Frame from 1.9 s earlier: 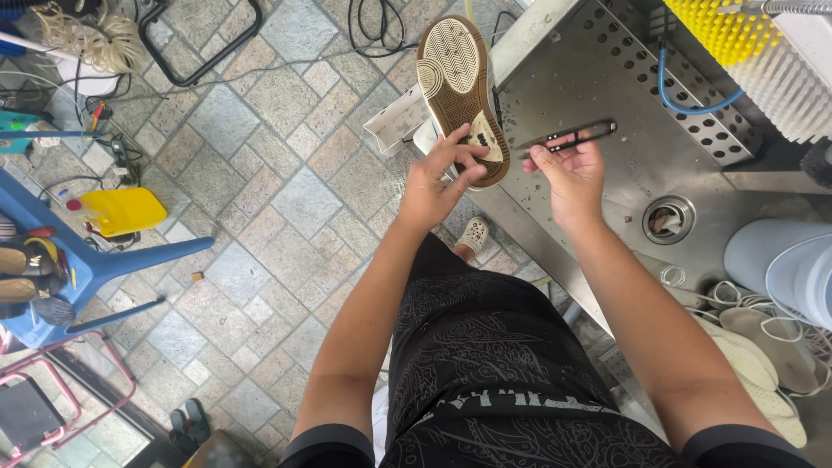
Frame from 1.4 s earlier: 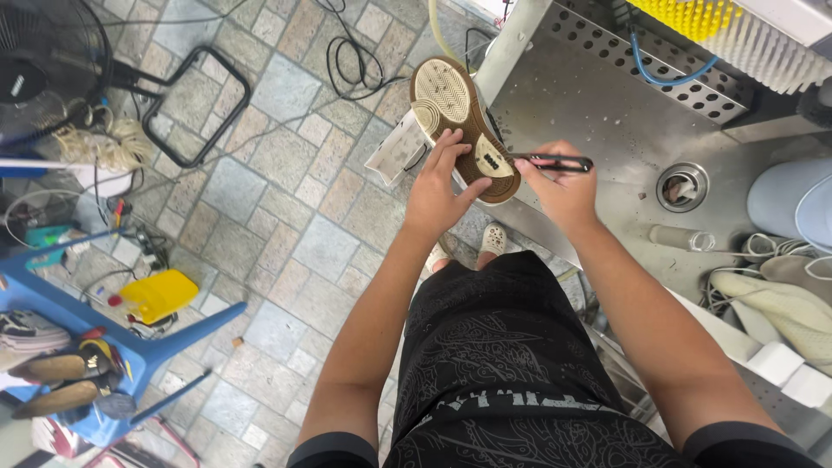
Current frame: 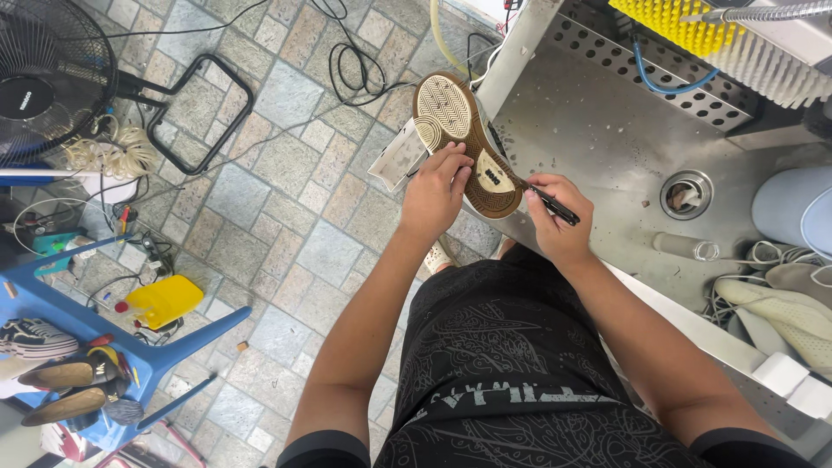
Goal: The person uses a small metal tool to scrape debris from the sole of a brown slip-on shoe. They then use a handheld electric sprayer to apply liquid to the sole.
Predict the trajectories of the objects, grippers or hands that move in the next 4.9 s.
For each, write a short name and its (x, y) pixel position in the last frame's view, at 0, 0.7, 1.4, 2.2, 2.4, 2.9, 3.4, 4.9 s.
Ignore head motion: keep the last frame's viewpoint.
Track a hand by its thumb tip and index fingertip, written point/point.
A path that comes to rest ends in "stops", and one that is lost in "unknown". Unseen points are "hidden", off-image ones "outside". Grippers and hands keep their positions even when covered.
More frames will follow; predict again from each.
brown-soled shoe: (468, 143) (470, 143) (468, 143) (466, 139) (463, 138) (464, 148) (473, 147) (462, 167)
small black-handled metal snips: (549, 202) (557, 186) (540, 168) (520, 164) (522, 163) (559, 161) (577, 162) (524, 147)
left hand: (467, 171)/(468, 165) (445, 190)/(472, 163) (452, 190)/(470, 161) (441, 176)/(454, 152) (407, 160)/(409, 147) (422, 120)/(426, 111) (421, 154)/(412, 134) (430, 180)/(411, 153)
right hand: (529, 192)/(535, 199) (540, 179)/(538, 185) (523, 162)/(521, 160) (503, 157)/(503, 153) (503, 155)/(503, 153) (541, 159)/(543, 155) (557, 158)/(559, 143) (505, 146)/(499, 135)

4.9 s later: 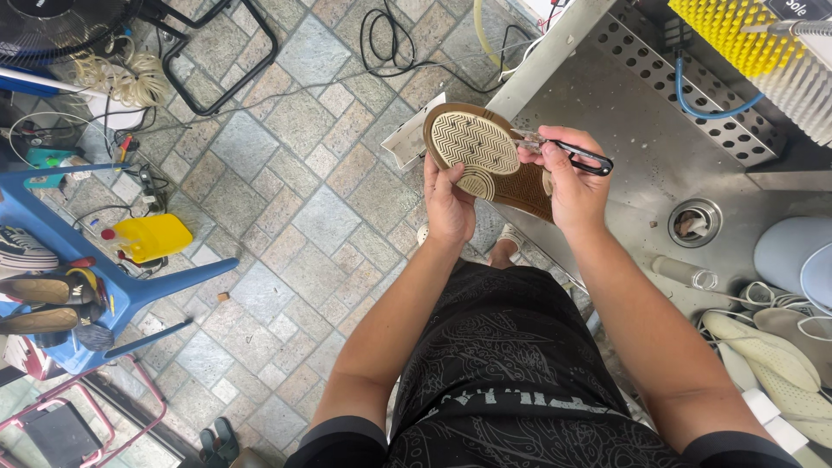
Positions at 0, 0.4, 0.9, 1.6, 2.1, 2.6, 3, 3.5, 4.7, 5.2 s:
brown-soled shoe: (494, 160) (498, 166) (458, 176) stops
small black-handled metal snips: (567, 152) (579, 149) (574, 145) (556, 142) (541, 149) (538, 146) (547, 141) (547, 140) (529, 165) (539, 169)
left hand: (458, 167)/(443, 136) (461, 168)/(455, 141) (466, 142)/(468, 115) (477, 153)/(473, 124) (489, 206)/(470, 120) (490, 207)/(471, 121) stops
right hand: (548, 147)/(544, 134) (561, 145)/(560, 131) (549, 141)/(555, 133) (537, 143)/(540, 142) (519, 151)/(523, 145) (515, 151)/(517, 147) (526, 144)/(530, 141) (524, 145)/(531, 145) (515, 173)/(516, 167) (519, 173)/(519, 170)

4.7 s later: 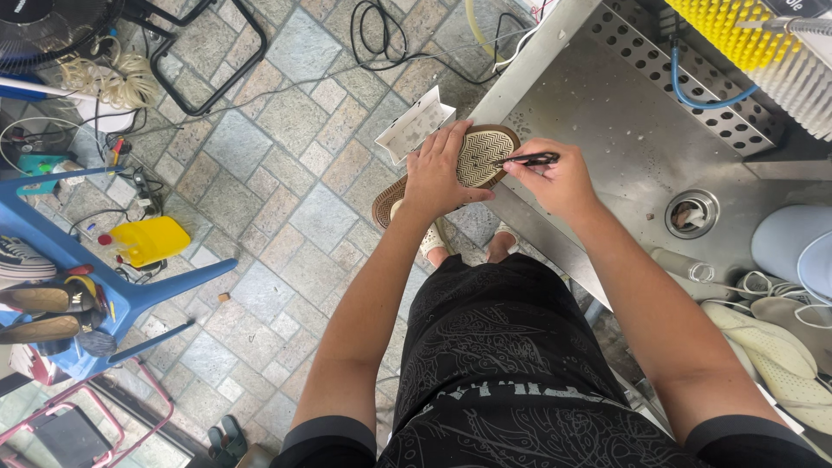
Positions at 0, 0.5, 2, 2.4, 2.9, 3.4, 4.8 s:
small black-handled metal snips: (526, 160) (536, 164) (543, 164) (538, 164) (544, 165) (552, 161) (547, 141)
left hand: (491, 206)/(468, 121) (490, 206)/(469, 122) (504, 198)/(464, 120) (510, 193)/(464, 121) (513, 194)/(466, 122) (517, 196)/(467, 120) (458, 220)/(430, 144)
right hand: (513, 168)/(513, 162) (516, 168)/(517, 166) (522, 157)/(526, 165) (518, 159)/(521, 164) (523, 153)/(525, 159) (531, 153)/(532, 157) (520, 138)/(525, 141)

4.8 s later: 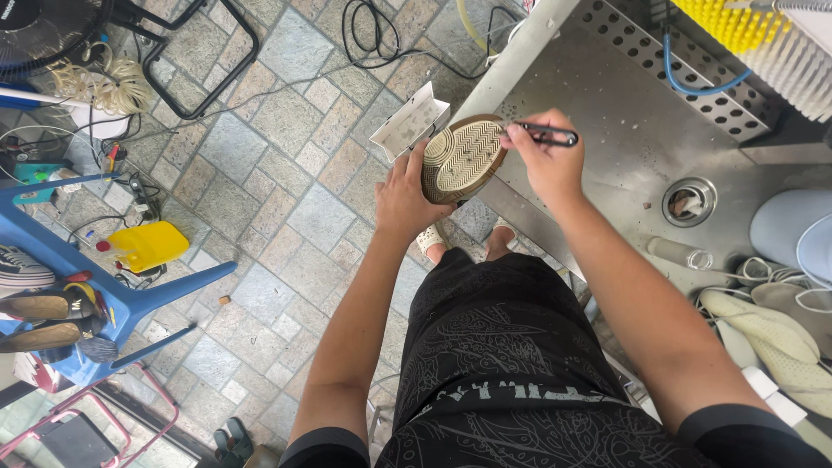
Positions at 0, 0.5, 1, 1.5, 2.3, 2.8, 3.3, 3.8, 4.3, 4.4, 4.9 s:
brown-soled shoe: (458, 162) (460, 165) (463, 164) (475, 155) (479, 153) (480, 154) (474, 157) stops
small black-handled metal snips: (541, 133) (522, 160) (512, 181) (509, 171) (514, 172) (526, 166) (551, 155) (519, 170) (528, 164) (525, 163) (541, 157)
left hand: (453, 214)/(423, 139) (452, 214)/(426, 139) (457, 211)/(429, 137) (476, 204)/(439, 127) (482, 202)/(443, 126) (480, 204)/(443, 128) (465, 206)/(442, 127) stops
right hand: (514, 130)/(518, 133) (498, 149)/(508, 145) (497, 171)/(500, 159) (500, 168)/(499, 161) (507, 168)/(503, 164) (511, 159)/(503, 160) (539, 154)/(532, 155) (506, 175)/(503, 166) (512, 170)/(507, 161) (514, 168)/(509, 160) (530, 161)/(527, 158)

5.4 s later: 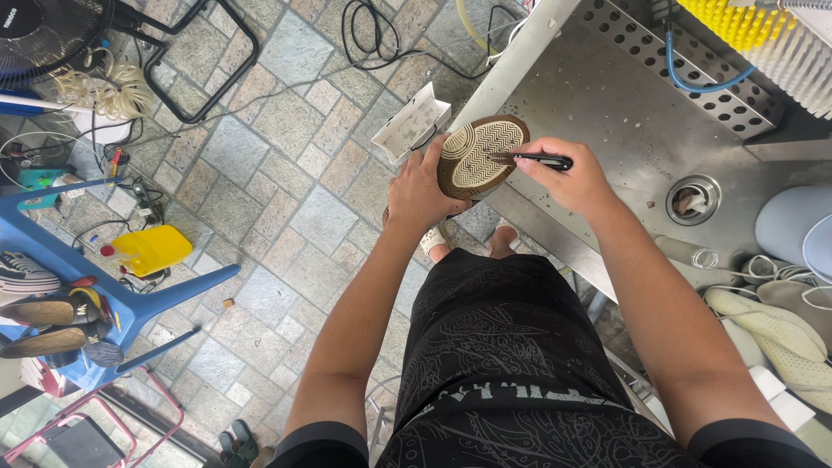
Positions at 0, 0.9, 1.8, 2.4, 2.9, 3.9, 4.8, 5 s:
brown-soled shoe: (474, 161) (473, 162) (468, 164) (465, 172) (472, 169) (451, 149) (444, 165) (440, 163)
small black-handled metal snips: (534, 159) (551, 145) (507, 137) (535, 117) (574, 142) hidden hidden hidden
left hand: (467, 211)/(444, 135) (468, 212)/(442, 136) (474, 206)/(440, 140) (458, 168)/(439, 141) (459, 213)/(441, 136) (450, 183)/(448, 131) (460, 181)/(452, 132) (457, 180)/(448, 136)
right hand: (522, 162)/(518, 156) (537, 145)/(532, 142) (494, 136)/(492, 133) (543, 107)/(528, 115) (561, 139)/(557, 135) outside (508, 176)/(471, 143) (542, 140)/(530, 91)

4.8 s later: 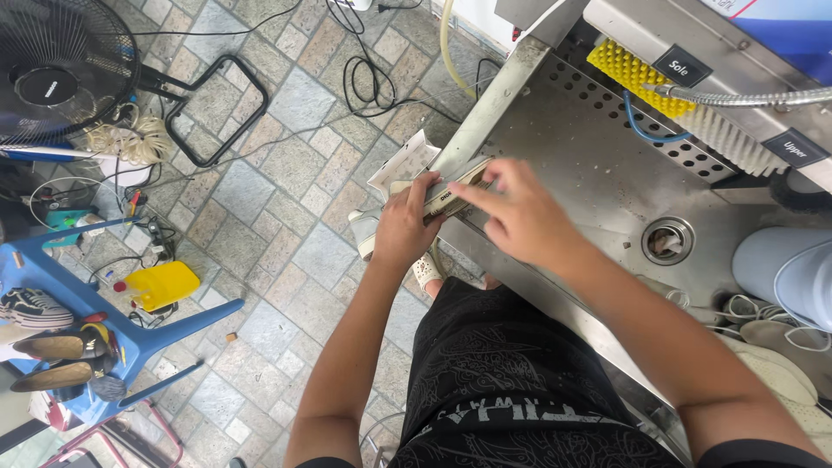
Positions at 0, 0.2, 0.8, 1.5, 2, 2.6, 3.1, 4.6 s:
brown-soled shoe: (429, 204) (426, 202) (417, 183) (317, 219) (369, 212) (420, 151) (408, 193) (416, 177)
blue electric sprayer with white bottle: hidden hidden hidden hidden (563, 225) (541, 303) (476, 295) (508, 250)
left hand: (446, 219)/(436, 174) (443, 218)/(433, 178) (412, 180)/(388, 186) (323, 234)/(305, 232) (376, 233)/(346, 207) (419, 175)/(397, 149) (403, 210)/(389, 180) (403, 225)/(374, 169)
right hand: (489, 216)/(451, 186) (522, 181)/(508, 137) (795, 12)/outside (637, 80)/(639, 45) (545, 270)/(550, 238) (543, 350)/(542, 314) (498, 338)/(486, 301) (514, 292)/(517, 271)

